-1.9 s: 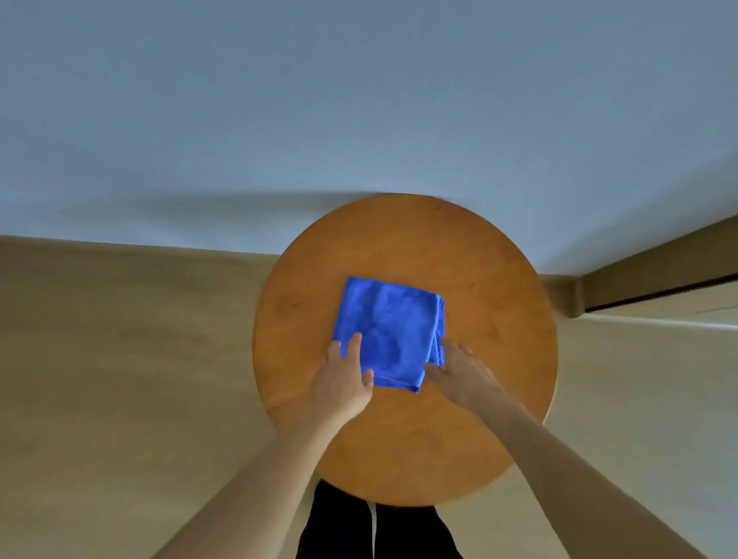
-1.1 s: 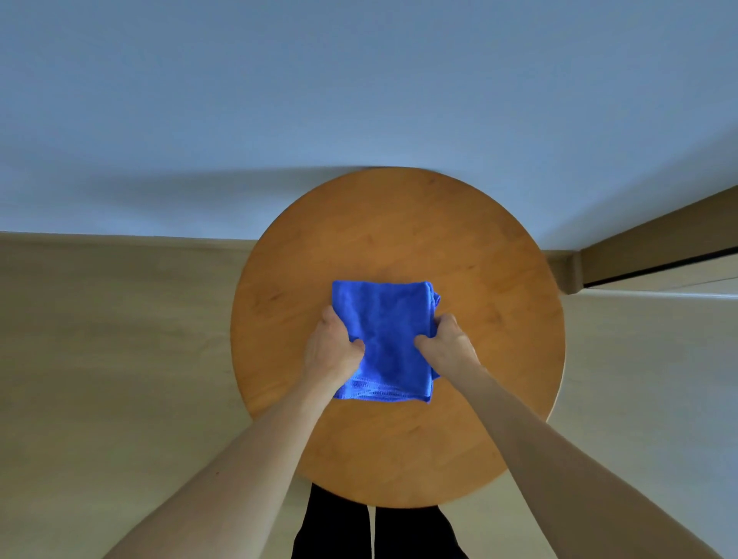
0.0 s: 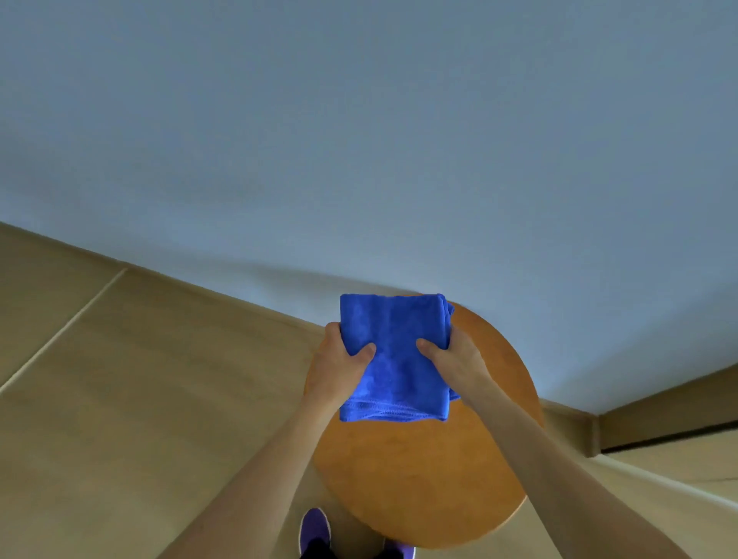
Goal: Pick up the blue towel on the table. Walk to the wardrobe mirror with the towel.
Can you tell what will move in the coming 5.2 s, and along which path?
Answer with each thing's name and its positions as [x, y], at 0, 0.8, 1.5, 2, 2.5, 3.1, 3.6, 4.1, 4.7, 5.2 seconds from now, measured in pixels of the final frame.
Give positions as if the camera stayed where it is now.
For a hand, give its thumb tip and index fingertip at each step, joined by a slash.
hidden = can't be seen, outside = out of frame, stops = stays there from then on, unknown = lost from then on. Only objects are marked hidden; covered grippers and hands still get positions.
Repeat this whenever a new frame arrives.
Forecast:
blue towel: [395, 357] [141, 354] outside outside outside outside outside outside outside outside
left hand: [374, 343]/[359, 330] [105, 346]/[75, 336] outside outside outside outside outside outside outside outside
right hand: [420, 340]/[425, 332] [158, 318]/[176, 317] outside outside outside outside outside outside outside outside

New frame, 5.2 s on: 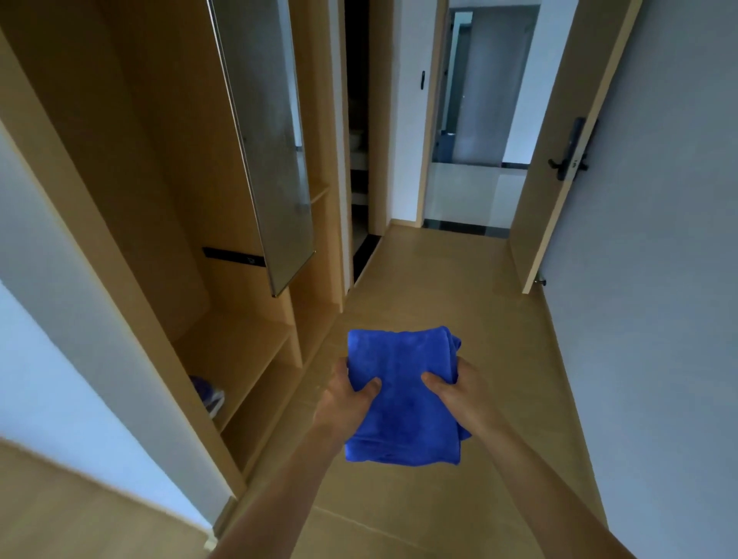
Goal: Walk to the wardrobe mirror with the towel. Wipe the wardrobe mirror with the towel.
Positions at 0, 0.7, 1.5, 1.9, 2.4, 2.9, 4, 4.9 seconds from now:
blue towel: [402, 396] [420, 299] [360, 239] [349, 221] [340, 205] [321, 195] [325, 156] [318, 137]
left hand: [377, 374]/[354, 358] [402, 287]/[383, 285] [344, 234]/[330, 233] [336, 216]/[324, 218] [326, 198]/[316, 201] [309, 191]/[300, 194] [303, 140]/[301, 146] [315, 123]/[290, 119]
right hand: [423, 371]/[425, 368] [433, 283]/[434, 278] [369, 225]/[369, 226] [353, 209]/[355, 212] [342, 195]/[344, 199] [326, 188]/[330, 185] [326, 140]/[312, 144] [317, 134]/[304, 125]

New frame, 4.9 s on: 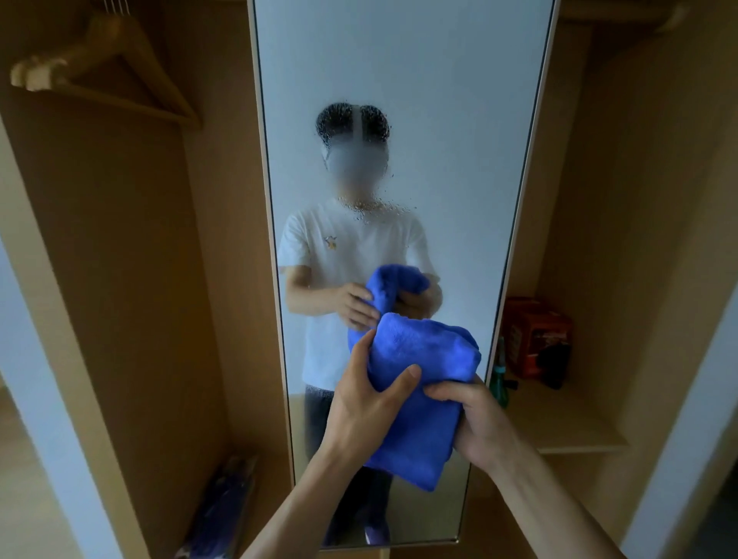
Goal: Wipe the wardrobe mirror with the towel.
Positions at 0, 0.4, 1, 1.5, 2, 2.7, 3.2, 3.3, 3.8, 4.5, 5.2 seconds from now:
blue towel: [420, 396] [413, 391] [417, 387] [420, 342] [386, 272] [347, 109] outside outside outside outside outside
left hand: [416, 365]/[385, 329] [408, 369]/[387, 323] [420, 346]/[402, 316] [436, 354]/[392, 293] [392, 280]/[358, 227] [313, 127]/[292, 76] [314, 54]/outside [313, 56]/outside [292, 70]/[271, 19] [292, 104]/[254, 46] [300, 73]/[255, 43]
right hand: [418, 390]/[407, 355] [421, 336]/[407, 330] [414, 335]/[404, 323] [412, 298]/[402, 301] [373, 239]/[374, 238] [335, 100]/[340, 94] outside outside outside outside outside

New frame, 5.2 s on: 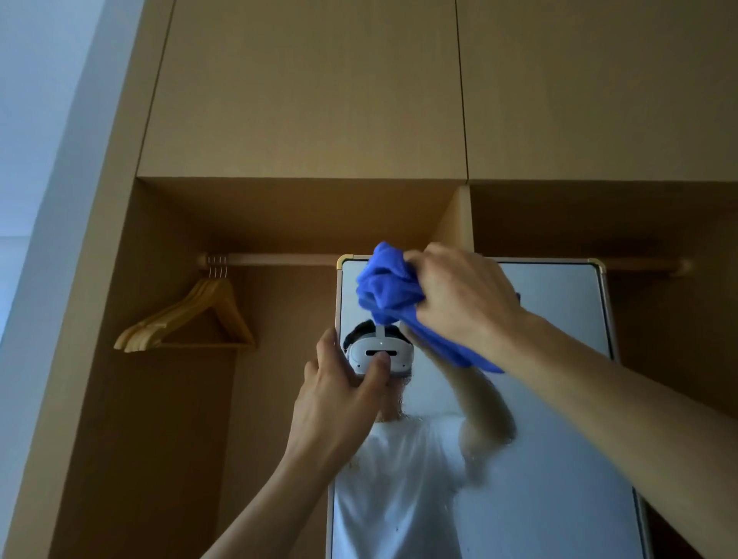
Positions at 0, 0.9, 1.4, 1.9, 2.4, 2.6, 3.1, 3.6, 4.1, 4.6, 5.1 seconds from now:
blue towel: [400, 295] [457, 288] [456, 291] [452, 295] [451, 294] [447, 328] [476, 294] [484, 346] [533, 286] [543, 354] [577, 322]
left hand: [381, 352]/[338, 322] [404, 350]/[330, 313] [406, 351]/[334, 318] [408, 353]/[337, 320] [403, 353]/[338, 321] [399, 353]/[338, 321] [403, 357]/[340, 323] [412, 359]/[341, 327] [401, 354]/[336, 327] [401, 356]/[337, 328] [391, 350]/[334, 322]
right hand: [403, 289]/[411, 282] [466, 280]/[468, 277] [468, 286]/[457, 266] [459, 291]/[448, 268] [463, 284]/[453, 275] [458, 322]/[450, 312] [482, 284]/[485, 277] [493, 344]/[485, 333] [547, 278]/[547, 269] [560, 355]/[544, 344] [570, 294]/[592, 315]

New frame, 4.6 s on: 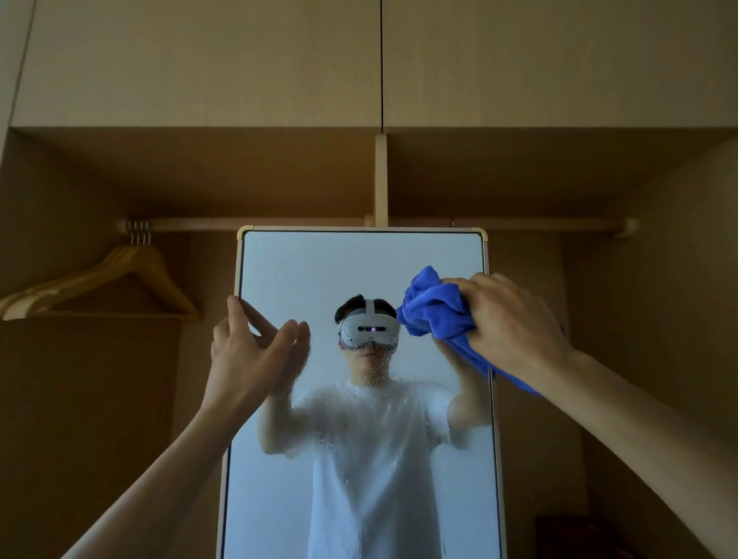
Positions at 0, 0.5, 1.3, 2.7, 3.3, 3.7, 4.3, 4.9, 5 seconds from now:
blue towel: [444, 313] [486, 280] [399, 280] [242, 318] [242, 364] [283, 290] [296, 354] [334, 353] [341, 368]
left hand: [295, 318]/[232, 291] [286, 313]/[231, 285] [279, 329]/[230, 289] [230, 368]/[247, 345] [236, 416]/[241, 379] [251, 437]/[236, 373] [263, 427]/[240, 383] [278, 423]/[227, 386] [285, 421]/[229, 387]
right hand: [460, 314]/[446, 303] [481, 250]/[500, 271] [394, 247]/[412, 247] [252, 305]/[235, 292] [257, 359]/[243, 341] [288, 280]/[282, 267] [311, 348]/[301, 340] [354, 343]/[341, 340] [369, 354]/[350, 354]

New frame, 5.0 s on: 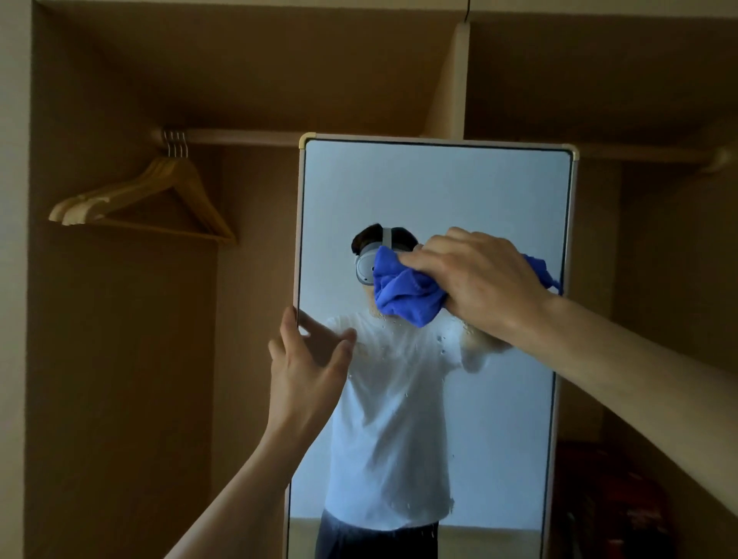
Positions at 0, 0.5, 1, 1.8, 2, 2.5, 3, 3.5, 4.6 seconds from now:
blue towel: [413, 289] [480, 208] [480, 298] [520, 274] [519, 305] [546, 251] [566, 280] [527, 279] [312, 279]
left hand: [353, 337]/[293, 303] [352, 340]/[288, 305] [373, 338]/[293, 309] [365, 334]/[291, 305] [368, 333]/[293, 303] [359, 341]/[290, 306] [348, 339]/[288, 301] [344, 348]/[292, 303] [319, 372]/[301, 317]
right hand: [443, 277]/[422, 276] [484, 198]/[478, 192] [504, 285]/[475, 275] [533, 274]/[515, 254] [539, 298]/[511, 276] [563, 255]/[555, 248] [579, 264]/[593, 272] [537, 256]/[548, 271] [335, 277]/[319, 267]

